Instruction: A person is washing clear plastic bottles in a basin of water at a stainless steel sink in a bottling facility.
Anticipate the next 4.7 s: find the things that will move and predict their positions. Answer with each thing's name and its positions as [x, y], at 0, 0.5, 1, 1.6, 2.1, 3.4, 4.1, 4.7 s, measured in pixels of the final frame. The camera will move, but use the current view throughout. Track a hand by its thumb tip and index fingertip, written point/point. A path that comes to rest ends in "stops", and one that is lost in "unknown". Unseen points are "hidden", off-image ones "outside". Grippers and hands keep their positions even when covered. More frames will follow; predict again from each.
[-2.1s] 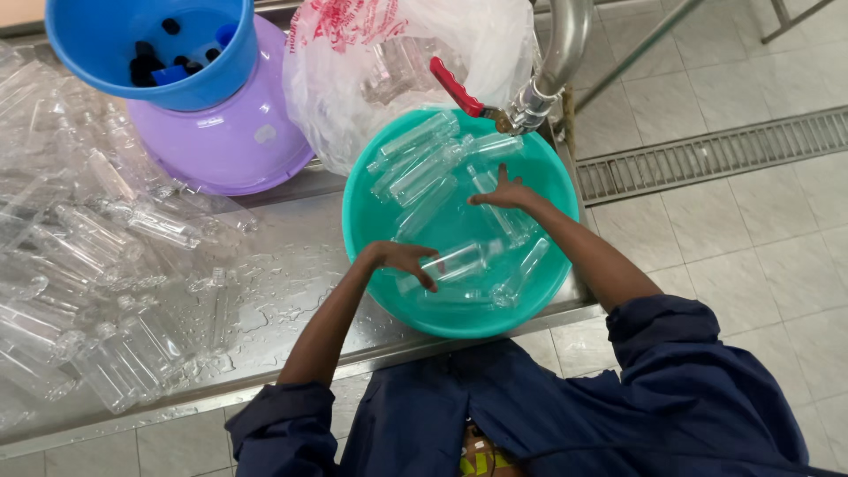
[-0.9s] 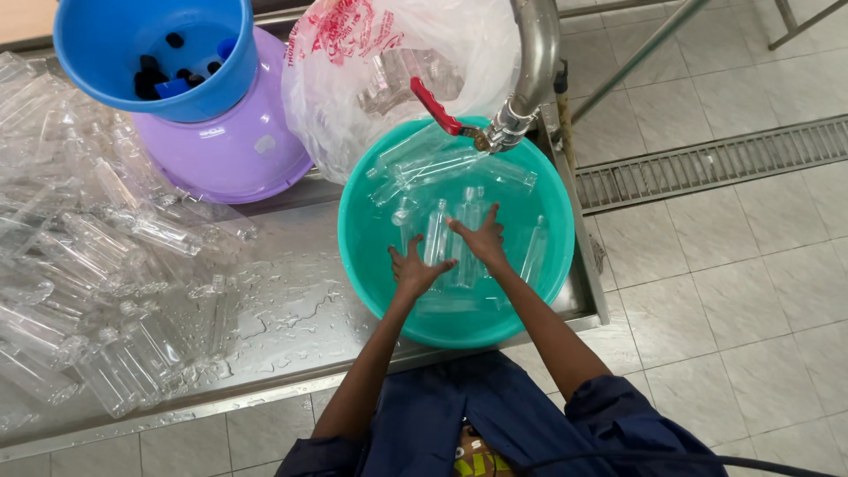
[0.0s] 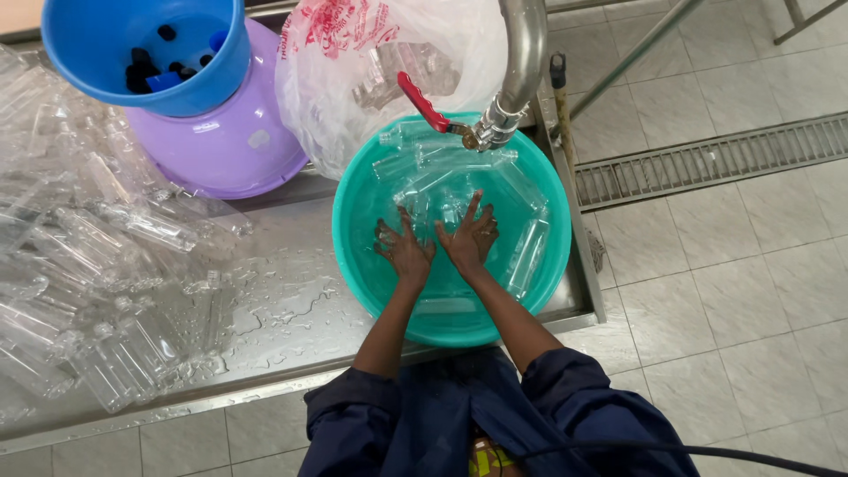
left hand: [433, 240]/[398, 202] [437, 244]/[410, 210] [440, 237]/[412, 202] [443, 244]/[413, 202] [443, 240]/[412, 212] [446, 235]/[408, 196] [445, 239]/[412, 206] [440, 219]/[418, 211]
right hand: [430, 216]/[484, 185] [428, 219]/[482, 183] [434, 217]/[490, 185] [436, 216]/[492, 184] [437, 212]/[491, 184] [436, 212]/[490, 185] [434, 211]/[490, 188] [442, 237]/[439, 215]

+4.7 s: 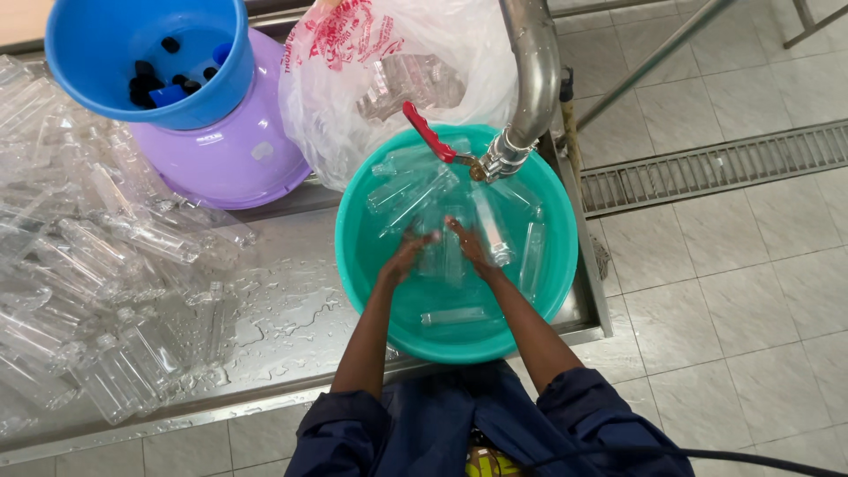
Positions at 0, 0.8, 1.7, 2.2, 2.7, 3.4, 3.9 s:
bunch of clear plastic bottles: [441, 249] [444, 276] [449, 308] [450, 300] [456, 314] [469, 316] [468, 323]
left hand: [444, 233]/[422, 223] [438, 266]/[421, 243] [449, 292]/[417, 277] [441, 278]/[421, 270] [442, 297]/[416, 284] [417, 301]/[452, 314] [396, 312]/[442, 315]
right hand: [446, 250]/[443, 227] [438, 255]/[462, 251] [466, 281]/[450, 297] [464, 261]/[441, 283] [464, 280]/[444, 309] [516, 288]/[478, 315] [534, 292]/[475, 295]

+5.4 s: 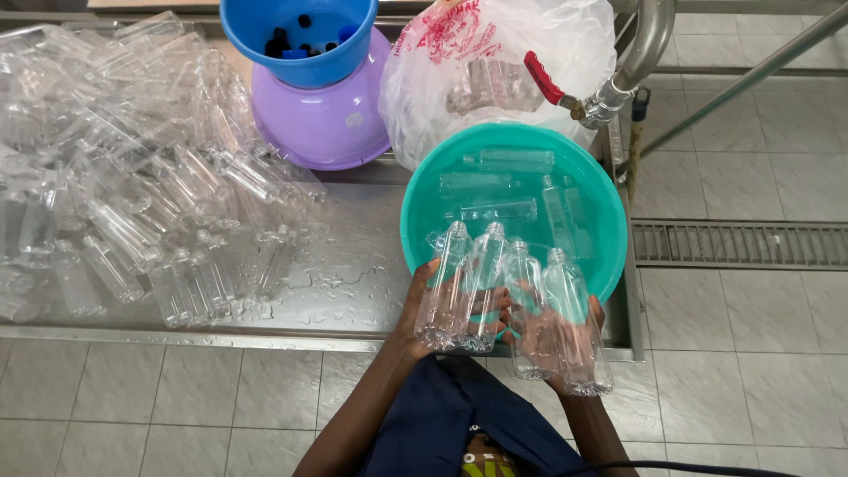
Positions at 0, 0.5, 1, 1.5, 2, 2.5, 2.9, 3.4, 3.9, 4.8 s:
bunch of clear plastic bottles: [510, 305] [522, 301] [524, 291] [418, 301] [208, 175] [217, 171] hidden hidden hidden hidden
left hand: [437, 267]/[481, 268] [444, 273]/[493, 266] [443, 252]/[491, 256] [359, 302]/[374, 278] [150, 161]/[126, 174] [197, 180]/[154, 149] [263, 199]/[209, 176] [461, 264]/[454, 234] [465, 261]/[423, 276] [491, 268]/[471, 251]
right hand: [565, 276]/[504, 304] [617, 299]/[537, 291] [591, 278]/[519, 291] [442, 287]/[430, 277] [180, 151]/[221, 122] [443, 284]/[440, 270] [539, 290]/[551, 281] [559, 233]/[611, 231] [536, 238]/[590, 214] [543, 235]/[597, 220]

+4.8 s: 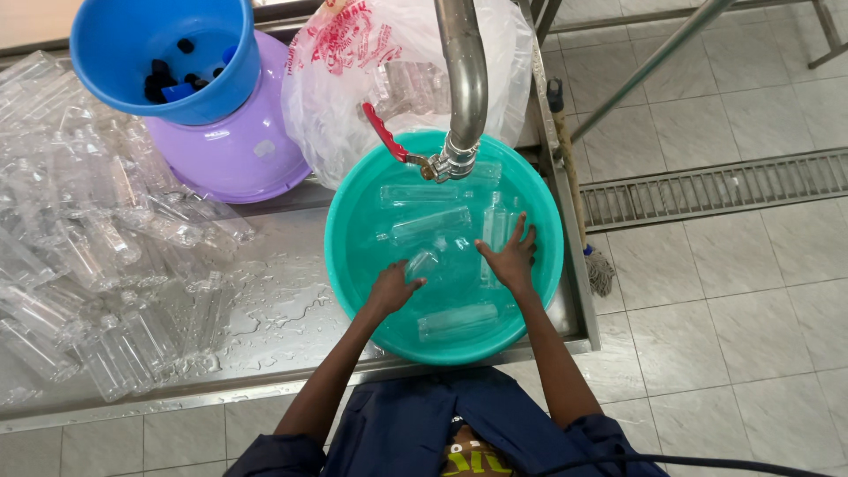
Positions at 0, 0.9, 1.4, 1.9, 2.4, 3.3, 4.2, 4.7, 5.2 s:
bunch of clear plastic bottles: [464, 248] [462, 239] [462, 232] [459, 245] [442, 254] [443, 253] [451, 244] [443, 237] [441, 239]
left hand: [429, 282]/[410, 264] [421, 211]/[383, 230] [453, 215]/[384, 203] [451, 236]/[418, 235] [423, 227]/[436, 237] [444, 251]/[417, 242] [437, 276]/[403, 229] [433, 253]/[386, 216] [436, 255]/[396, 212]
right hand: [473, 243]/[528, 216] [470, 248]/[527, 219] [465, 245]/[502, 208] [470, 229]/[495, 227] [459, 246]/[472, 225] [431, 256]/[468, 225] [453, 251]/[490, 216] [445, 241]/[479, 211] [433, 243]/[467, 206]

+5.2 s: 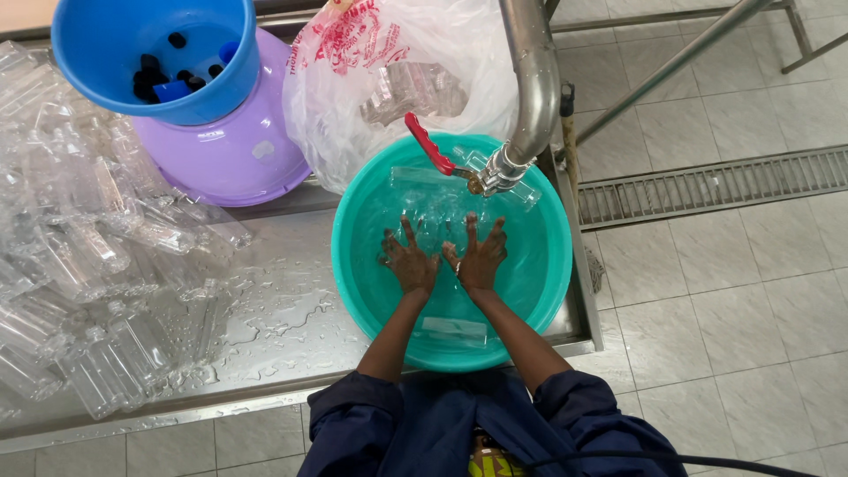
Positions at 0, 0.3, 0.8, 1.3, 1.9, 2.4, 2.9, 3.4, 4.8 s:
bunch of clear plastic bottles: [447, 241] [446, 240] [446, 238] [445, 239] [445, 238] [443, 238] [442, 243] [449, 280] [456, 331]
left hand: [440, 257]/[401, 214] [444, 252]/[404, 215] [445, 246]/[402, 214] [446, 247]/[403, 213] [444, 256]/[403, 215] [448, 252]/[403, 214] [426, 265]/[422, 216] [431, 274]/[425, 266] [454, 320]/[437, 287]
right hand: [439, 245]/[474, 208] [442, 242]/[477, 209] [444, 243]/[476, 210] [444, 242]/[475, 209] [443, 243]/[475, 208] [443, 243]/[475, 208] [449, 237]/[463, 215] [473, 260]/[469, 253] [481, 304]/[458, 302]

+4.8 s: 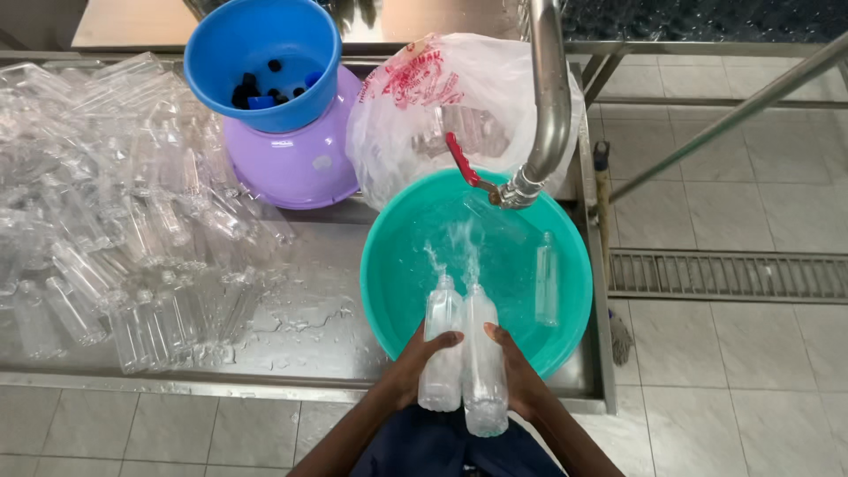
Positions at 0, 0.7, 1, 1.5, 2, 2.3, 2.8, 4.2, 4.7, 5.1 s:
bunch of clear plastic bottles: [464, 354] [462, 337] [463, 351] [446, 359] [437, 363] [451, 348] [467, 339] [462, 346] [341, 343] [133, 239]
left hand: [463, 340]/[453, 310] [459, 326]/[443, 311] [436, 338]/[443, 339] [385, 321]/[426, 338] [371, 328]/[410, 342] [376, 318]/[412, 314] [390, 305]/[436, 302] [388, 304]/[412, 316] [321, 346]/[322, 330] [147, 271]/[126, 270]
right hand: [491, 331]/[471, 328] [486, 341]/[481, 305] [511, 329]/[482, 317] [538, 357]/[484, 324] [532, 356]/[467, 333] [556, 363]/[500, 310] [572, 354]/[513, 303] [551, 333]/[488, 316] [367, 317]/[364, 297] [137, 273]/[163, 218]

